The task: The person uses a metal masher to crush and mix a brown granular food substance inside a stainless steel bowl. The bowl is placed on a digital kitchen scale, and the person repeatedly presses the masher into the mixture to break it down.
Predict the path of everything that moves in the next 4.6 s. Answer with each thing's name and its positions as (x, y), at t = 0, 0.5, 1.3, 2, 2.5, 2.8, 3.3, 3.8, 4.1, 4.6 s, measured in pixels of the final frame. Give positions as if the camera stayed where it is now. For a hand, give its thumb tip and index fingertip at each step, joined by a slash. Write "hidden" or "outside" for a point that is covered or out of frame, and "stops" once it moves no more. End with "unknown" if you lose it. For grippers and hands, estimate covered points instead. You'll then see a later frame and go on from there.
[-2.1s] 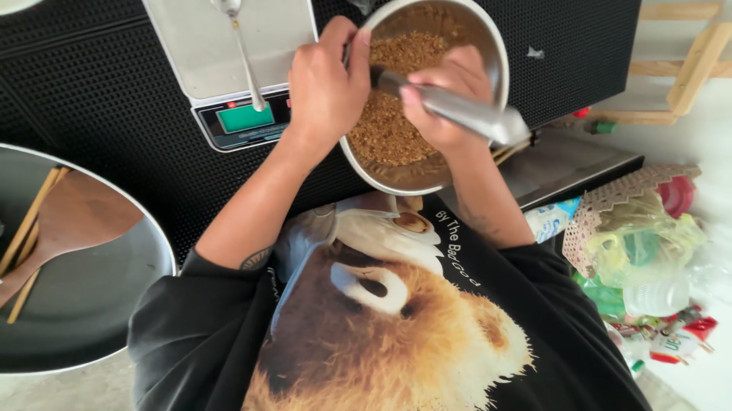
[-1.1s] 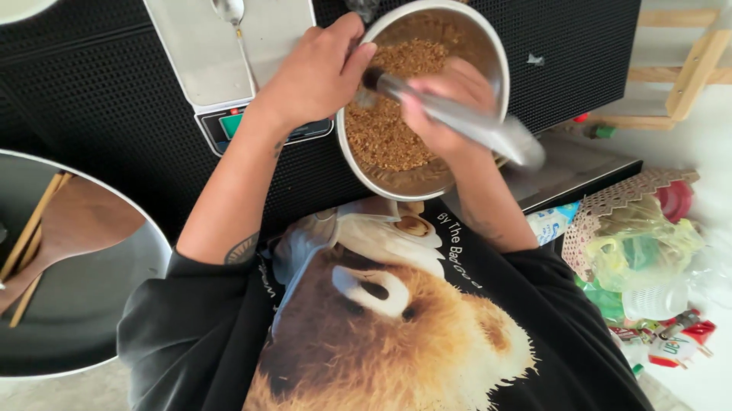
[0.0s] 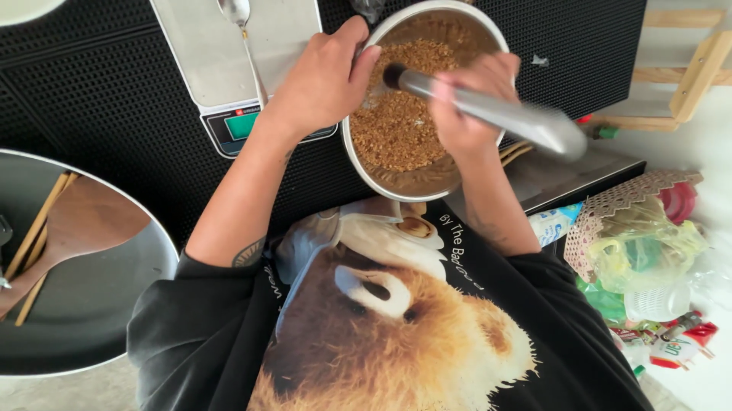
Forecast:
steel masher with black tip: (480, 107) (461, 107) (475, 132) (471, 128) (445, 126) (447, 133) (462, 143) (464, 156) (426, 146) (436, 161)
right hand: (441, 73)/(441, 79) (419, 88)/(423, 96) (434, 112)/(433, 105) (420, 100)/(420, 95) (386, 114)/(390, 118) (388, 114)/(394, 117) (396, 117)/(400, 113) (412, 127)/(410, 117) (372, 133)/(379, 132) (383, 132)/(392, 129)

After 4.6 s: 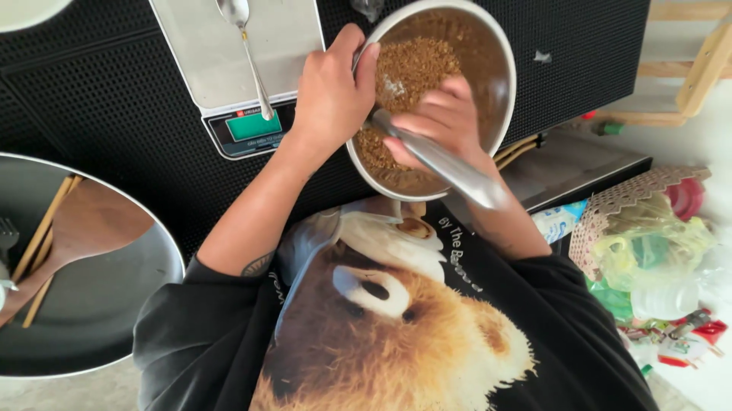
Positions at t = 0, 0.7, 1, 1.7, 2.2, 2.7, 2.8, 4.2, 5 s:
steel masher with black tip: (437, 159) (440, 169) (454, 165) (454, 166) (436, 162) (435, 141) (464, 148) (459, 140) (444, 167)
right hand: (384, 131)/(393, 128) (394, 146)/(401, 138) (403, 141)/(409, 131) (405, 142)/(406, 131) (383, 133)/(390, 135) (384, 124)/(388, 122) (413, 117)/(415, 114) (400, 120)/(403, 122) (399, 139)/(399, 134)

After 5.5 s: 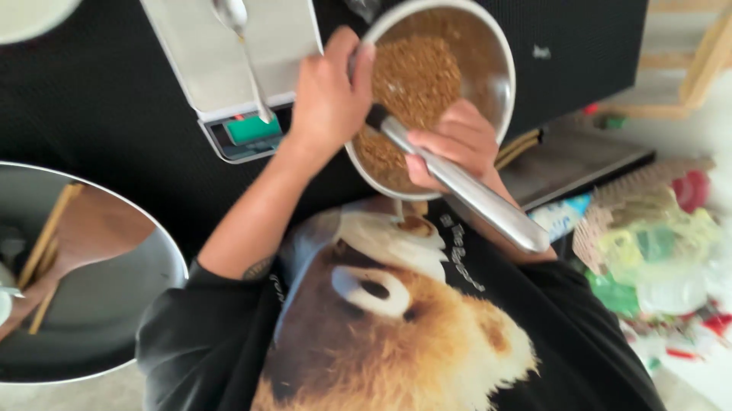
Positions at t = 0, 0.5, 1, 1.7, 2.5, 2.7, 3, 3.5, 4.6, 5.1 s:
steel masher with black tip: (454, 177) (442, 179) (426, 162) (441, 126) (456, 152) (456, 143) (438, 141) (436, 123) (427, 148) (434, 157)
right hand: (418, 141)/(411, 140) (396, 154)/(396, 142) (375, 147)/(384, 140) (384, 110)/(387, 102) (403, 125)/(398, 119) (397, 121)/(396, 110) (378, 124)/(377, 123) (373, 114)/(381, 110) (372, 140)/(375, 132) (382, 146)/(389, 135)

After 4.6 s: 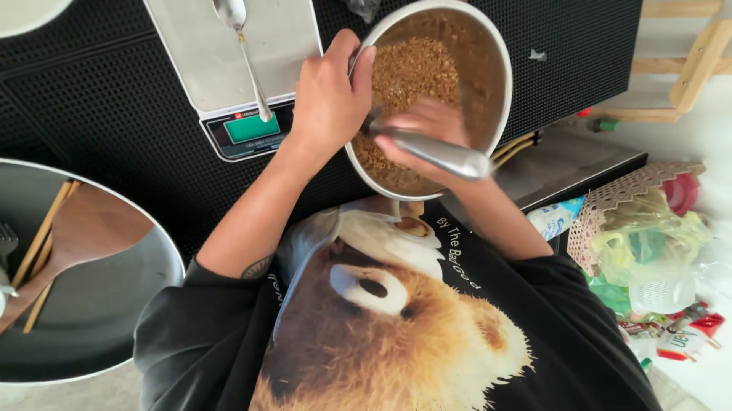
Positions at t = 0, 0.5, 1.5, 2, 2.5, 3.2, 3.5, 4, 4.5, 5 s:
steel masher with black tip: (429, 147) (436, 156) (450, 155) (442, 156) (437, 161) (506, 132) (486, 162) (455, 157) (495, 136) (515, 119)
right hand: (374, 139)/(378, 131) (385, 145)/(391, 135) (392, 132)/(396, 122) (379, 135)/(383, 126) (386, 150)/(389, 147) (480, 108)/(490, 101) (457, 150)/(449, 139) (428, 161)/(432, 138) (463, 123)/(459, 123) (490, 98)/(493, 95)

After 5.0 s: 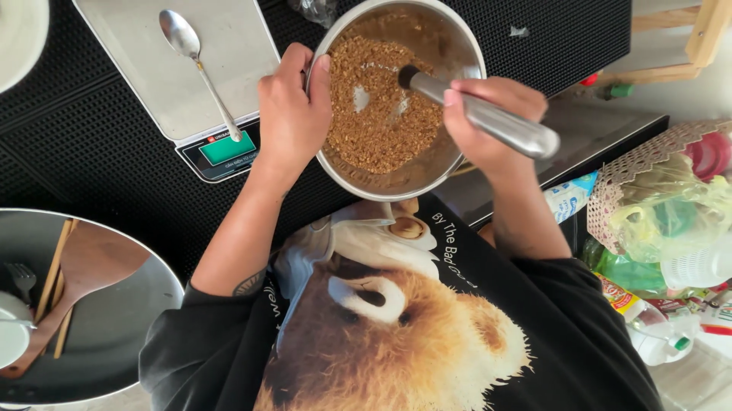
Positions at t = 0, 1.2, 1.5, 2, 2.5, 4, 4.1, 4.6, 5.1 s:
steel masher with black tip: (478, 111) (461, 101) (452, 95) (427, 97) (409, 90) (409, 128) (399, 124) (420, 142) (432, 145)
right hand: (450, 93)/(453, 90) (433, 78)/(434, 82) (417, 71)/(421, 73) (390, 80)/(394, 88) (370, 78)/(377, 82) (371, 123)/(374, 109) (362, 118)/(369, 112) (381, 135)/(388, 120) (403, 128)/(406, 118)

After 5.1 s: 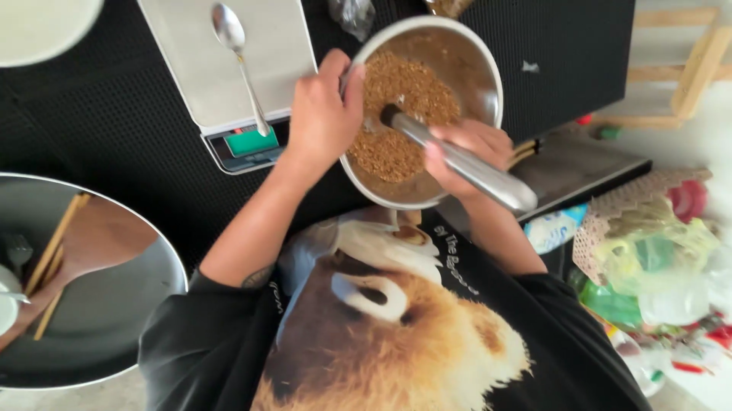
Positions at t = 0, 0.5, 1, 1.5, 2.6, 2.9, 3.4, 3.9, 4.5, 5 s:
steel masher with black tip: (456, 158) (432, 165) (417, 149) (427, 148) (422, 150) (447, 150) (434, 149) (415, 144) (440, 151) (450, 144)
right hand: (430, 139)/(434, 130) (388, 149)/(393, 138) (381, 135)/(390, 132) (387, 134)/(396, 127) (384, 132)/(394, 131) (413, 133)/(418, 123) (388, 136)/(393, 123) (377, 135)/(385, 130) (392, 142)/(400, 125) (417, 127)/(419, 125)

